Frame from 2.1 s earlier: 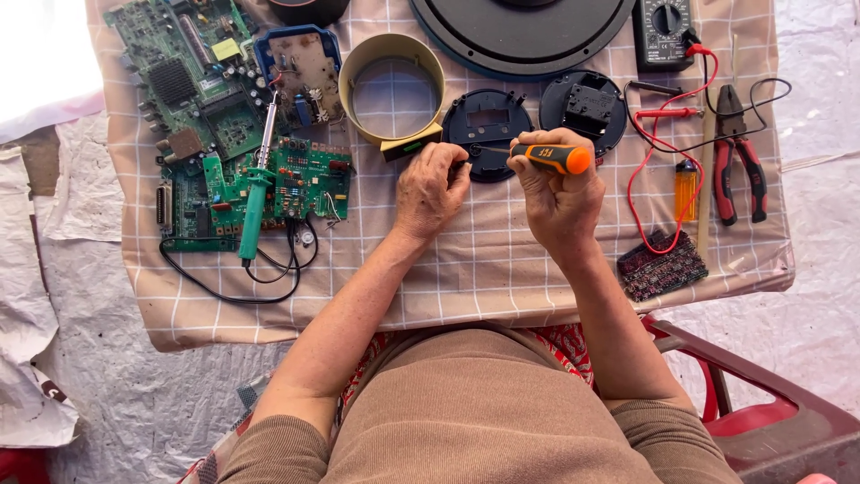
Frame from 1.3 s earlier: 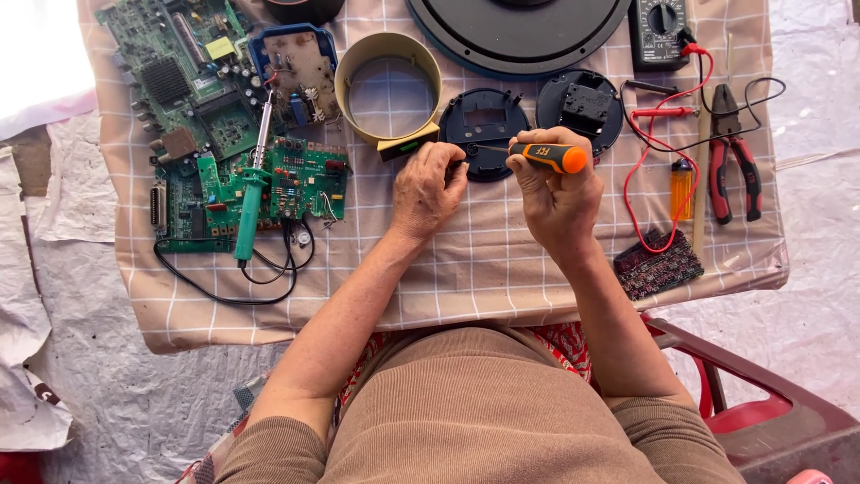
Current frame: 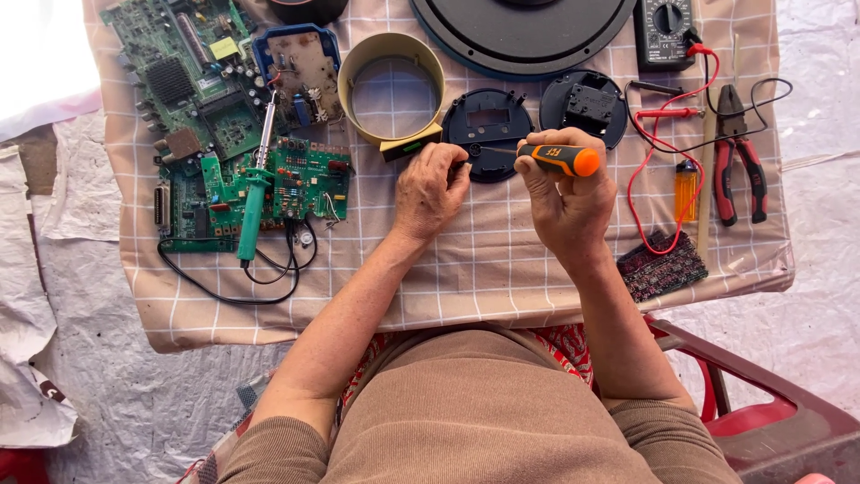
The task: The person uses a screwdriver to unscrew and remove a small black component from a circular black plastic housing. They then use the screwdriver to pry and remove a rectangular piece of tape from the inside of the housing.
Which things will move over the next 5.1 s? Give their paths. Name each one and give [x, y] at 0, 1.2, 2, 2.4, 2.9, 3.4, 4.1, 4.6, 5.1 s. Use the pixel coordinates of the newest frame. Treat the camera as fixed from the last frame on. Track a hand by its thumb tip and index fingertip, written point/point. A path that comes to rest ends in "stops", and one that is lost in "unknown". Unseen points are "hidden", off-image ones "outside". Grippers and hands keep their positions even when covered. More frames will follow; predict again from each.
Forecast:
orange and black screwdriver: [551, 157] [542, 154] [546, 157] [532, 179] [525, 167] [541, 173] [534, 161] stops
right hand: [523, 157]/[545, 135] [516, 157]/[537, 134] [519, 160]/[539, 138] [508, 177]/[529, 159] [502, 169]/[522, 149] [514, 175]/[537, 155] [512, 163]/[532, 142] stops

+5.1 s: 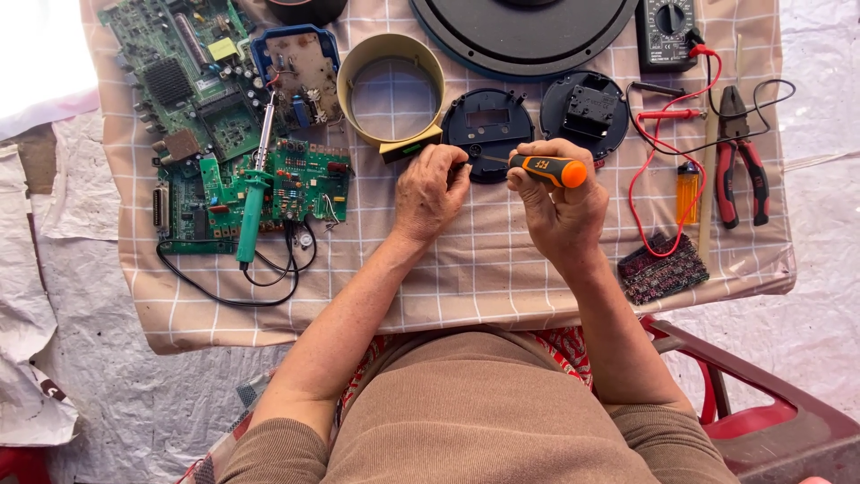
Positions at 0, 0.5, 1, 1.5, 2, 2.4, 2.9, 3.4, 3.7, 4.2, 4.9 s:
orange and black screwdriver: [540, 167] [530, 168] [530, 170] [528, 172] [545, 163] [533, 168] [554, 142] [515, 103] [543, 115] [533, 130] [547, 115]
right hand: [516, 170]/[534, 149] [511, 169]/[531, 149] [510, 170]/[531, 152] [508, 173]/[529, 152] [518, 168]/[537, 145] [511, 167]/[530, 145] [526, 151]/[561, 116] [494, 108]/[528, 59] [513, 116]/[561, 73] [499, 139]/[548, 93] [505, 131]/[534, 96]

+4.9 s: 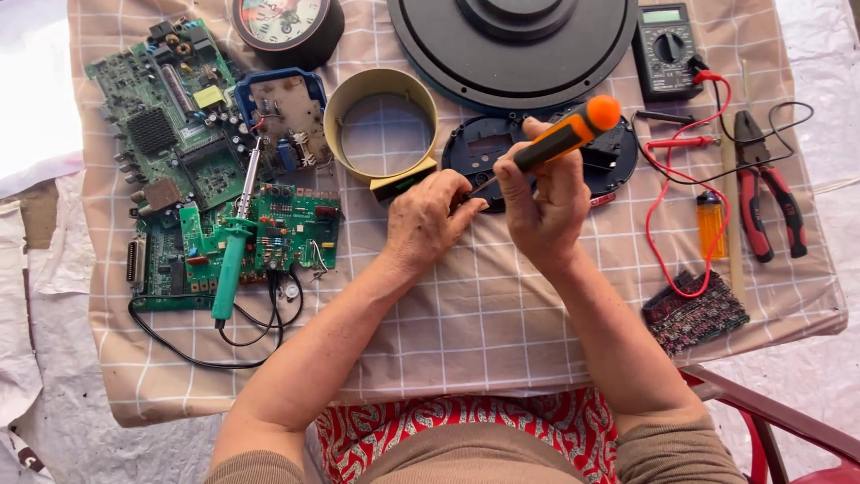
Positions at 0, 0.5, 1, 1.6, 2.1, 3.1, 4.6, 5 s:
orange and black screwdriver: [548, 145] [548, 148] [513, 155] [510, 149] [542, 156] [554, 140] [500, 127] [505, 124]
right hand: [503, 165]/[533, 126] [503, 163]/[528, 127] [478, 176]/[501, 143] [474, 176]/[484, 143] [490, 169]/[506, 138] [519, 149]/[557, 110] [516, 119]/[533, 66] [523, 99]/[540, 63]

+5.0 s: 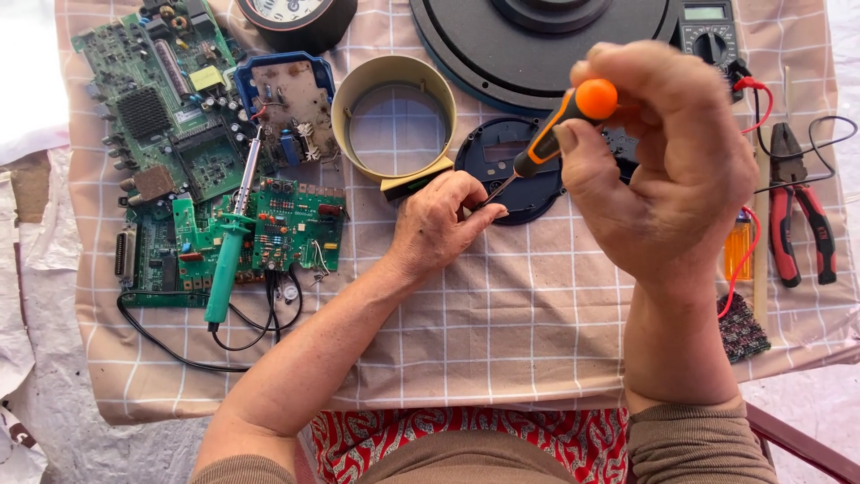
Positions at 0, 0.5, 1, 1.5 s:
orange and black screwdriver: [548, 141] [546, 132] [596, 75] [562, 55]
right hand: [571, 113]/[599, 74] [560, 118]/[594, 68] [583, 89]/[687, 38] [550, 66]/[611, 14]

